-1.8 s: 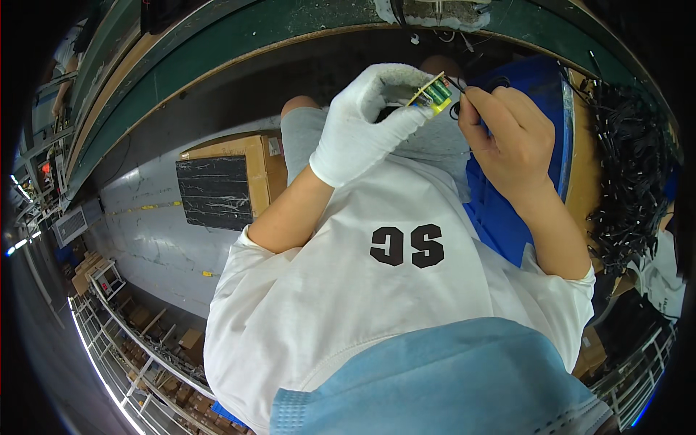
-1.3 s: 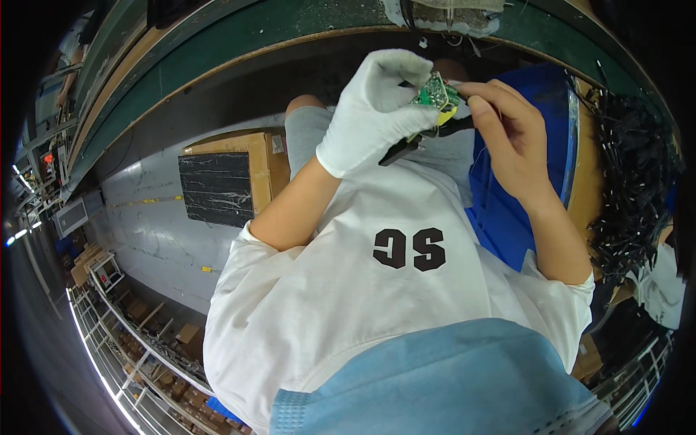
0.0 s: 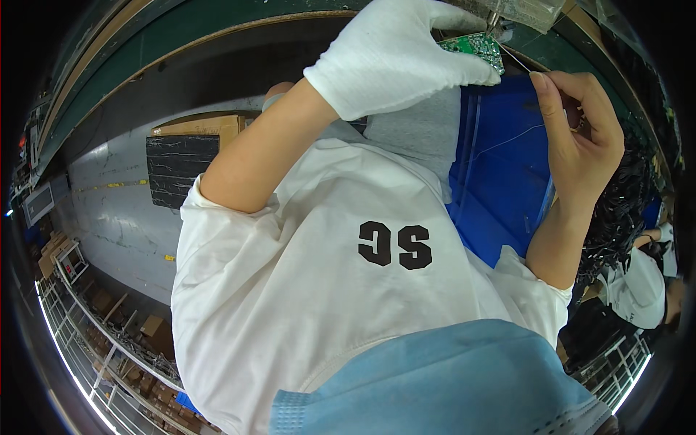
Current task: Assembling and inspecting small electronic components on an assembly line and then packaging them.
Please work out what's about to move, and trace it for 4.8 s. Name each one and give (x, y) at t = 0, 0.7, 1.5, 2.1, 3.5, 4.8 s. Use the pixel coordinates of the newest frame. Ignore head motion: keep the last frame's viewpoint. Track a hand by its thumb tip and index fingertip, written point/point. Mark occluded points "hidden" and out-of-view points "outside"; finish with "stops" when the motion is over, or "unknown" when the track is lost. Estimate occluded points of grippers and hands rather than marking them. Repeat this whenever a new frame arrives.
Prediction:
green circuit board with black plug: (473, 52) (468, 50) (448, 54) hidden hidden hidden
thin silver solder wire: (542, 122) (537, 113) (539, 114) hidden (484, 81) (608, 167)
left hand: (486, 74)/(486, 46) (482, 76)/(483, 46) (462, 80)/(459, 48) unknown
right hand: (532, 81)/(538, 79) (526, 74)/(531, 72) (535, 81)/(532, 72) (442, 124)/(450, 127) (460, 86)/(457, 91) (641, 121)/(641, 129)

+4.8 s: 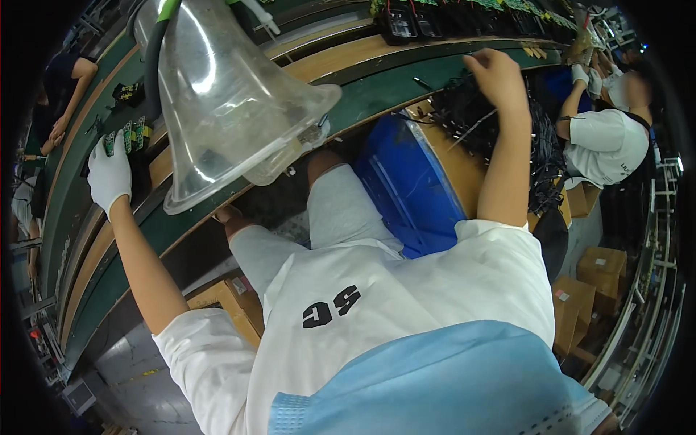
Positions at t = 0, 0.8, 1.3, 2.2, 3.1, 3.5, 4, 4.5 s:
thin silver solder wire: (478, 122) (477, 144) (486, 114) (470, 107) (369, 212) (356, 236) (350, 227) (352, 227)
green circuit board with black plug: (110, 142) (107, 142) (109, 144) (106, 141) (129, 201) (287, 212) stops
black cable: hidden hidden (500, 52) (489, 63) (336, 186) (321, 215) stops
left hand: (119, 131)/(106, 138) (117, 134)/(102, 141) (116, 133)/(102, 139) (114, 133)/(103, 136) (120, 184)/(119, 167) (288, 224)/(275, 203) (296, 224)/(278, 205) (297, 227)/(278, 208)
right hand: (468, 58)/(477, 61) (472, 71)/(482, 68) (502, 33)/(498, 30) (483, 32)/(477, 26) (347, 183)/(331, 166) (326, 206)/(311, 199) (327, 200)/(313, 194) (327, 201)/(314, 194)

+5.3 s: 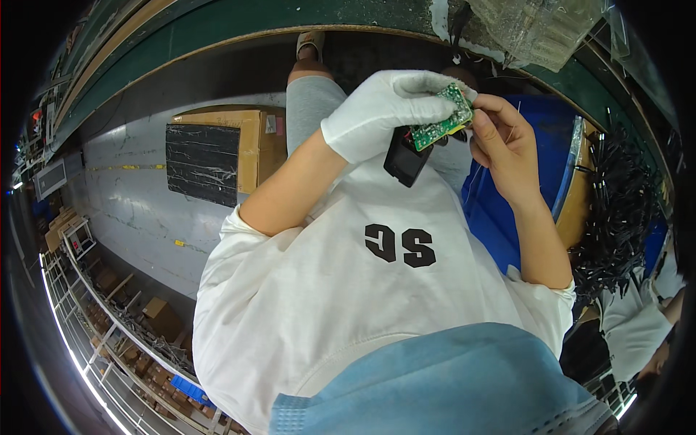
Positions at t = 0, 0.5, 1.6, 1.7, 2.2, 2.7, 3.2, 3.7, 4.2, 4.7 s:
thin silver solder wire: (476, 174) (552, 160) (541, 151) (540, 146) (537, 137) (542, 134) (517, 169) (513, 164) (509, 168) (506, 117)
green circuit board with black plug: (442, 120) (477, 91) (491, 88) (489, 87) (490, 82) (487, 88) (471, 101) (485, 88) (486, 85) (447, 94)
left hand: (446, 111)/(458, 89) (484, 99)/(478, 70) (503, 95)/(494, 68) (501, 94)/(493, 68) (498, 90)/(497, 65) (497, 95)/(501, 70) (486, 105)/(489, 84) (496, 92)/(494, 66) (493, 90)/(488, 64) (459, 99)/(462, 77)
right hand: (481, 110)/(463, 98) (557, 116)/(541, 109) (536, 106)/(542, 104) (536, 104)/(542, 101) (531, 94)/(537, 90) (543, 99)/(546, 94) (558, 129)/(543, 131) (533, 124)/(523, 127) (526, 128)/(517, 132) (503, 109)/(494, 116)

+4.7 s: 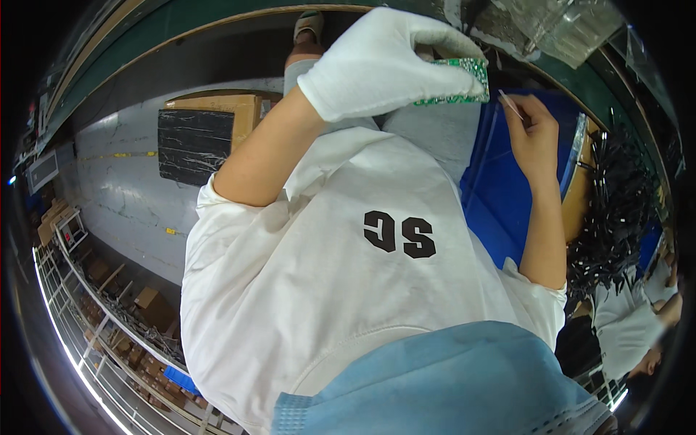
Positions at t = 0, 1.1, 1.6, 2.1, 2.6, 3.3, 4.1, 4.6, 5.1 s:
thin silver solder wire: (513, 110) hidden hidden hidden (608, 200) (621, 182) (640, 212) (533, 162) (506, 163)
green circuit board with black plug: hidden hidden hidden hidden hidden (358, 35) (387, 69) (456, 86) (479, 92)
black cable: hidden hidden hidden hidden hidden (665, 160) (674, 208) (540, 137) (506, 150)
right hand: (510, 102)/(500, 108) (474, 135)/(473, 127) (471, 131)/(469, 126) (486, 126)/(486, 124) (644, 156)/(645, 157) (670, 152)/(669, 151) unknown

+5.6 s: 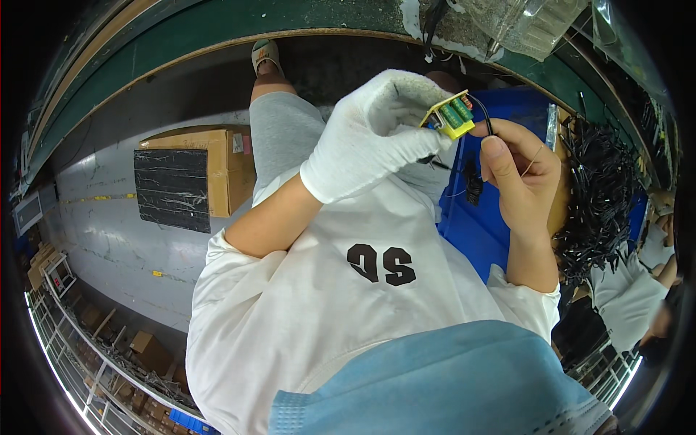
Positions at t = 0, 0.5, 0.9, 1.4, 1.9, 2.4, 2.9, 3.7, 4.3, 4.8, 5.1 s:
thin silver solder wire: (484, 183) (502, 144) (478, 153) (525, 99) (520, 142) (517, 141) (517, 134) (517, 147) hidden hidden hidden
green circuit board with black plug: (450, 116) (436, 132) (444, 119) (467, 90) (476, 82) (475, 84) (472, 85) (458, 90) (298, 68) hidden hidden
black cable: (476, 170) (442, 180) hidden hidden hidden hidden hidden hidden hidden hidden hidden
left hand: (441, 156)/(436, 93) (443, 130)/(446, 83) (458, 122)/(461, 90) (473, 94)/(470, 69) (484, 87)/(478, 62) (483, 89)/(479, 62) (480, 90)/(477, 63) (467, 95)/(469, 73) (326, 84)/(339, 2) unknown
right hand: (481, 145)/(471, 129) (468, 132)/(460, 122) (497, 114)/(487, 100) (530, 115)/(532, 111) (522, 103)/(527, 98) (514, 99)/(520, 90) (516, 100)/(520, 90) (532, 116)/(531, 107) (453, 122)/(453, 128) (447, 138)/(430, 161) (444, 137)/(429, 158)

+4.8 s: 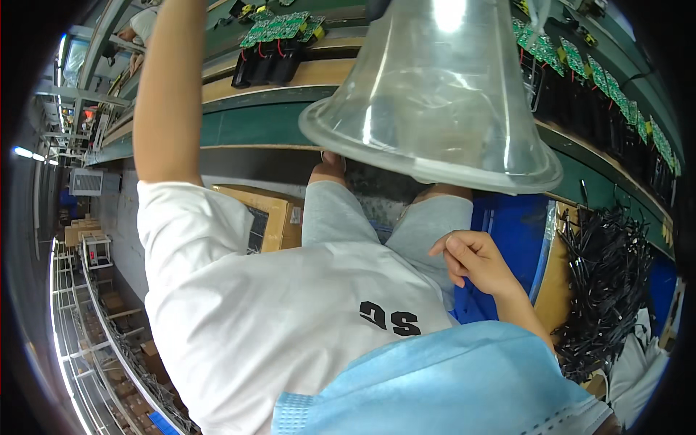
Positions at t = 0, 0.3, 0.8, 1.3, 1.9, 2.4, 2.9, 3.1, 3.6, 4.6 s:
thin silver solder wire: hidden hidden hidden hidden hidden (555, 291) (582, 287) (594, 275) (596, 276) hidden
green circuit board with black plug: hidden hidden hidden (321, 27) (288, 83) (368, 178) (386, 189) (392, 191) (396, 204) (414, 256)
black cable: hidden hidden hidden hidden hidden (594, 200) (620, 212) (640, 231) (645, 246) (458, 265)
right hand: (447, 240)/(435, 257) (445, 240)/(434, 255) (454, 227)/(453, 235) (458, 234)/(461, 235) (619, 225)/(629, 228) (593, 205)/(604, 203) (618, 216)/(626, 211) (647, 221)/(654, 217) (664, 240)/(668, 234) (475, 275)/(467, 257)

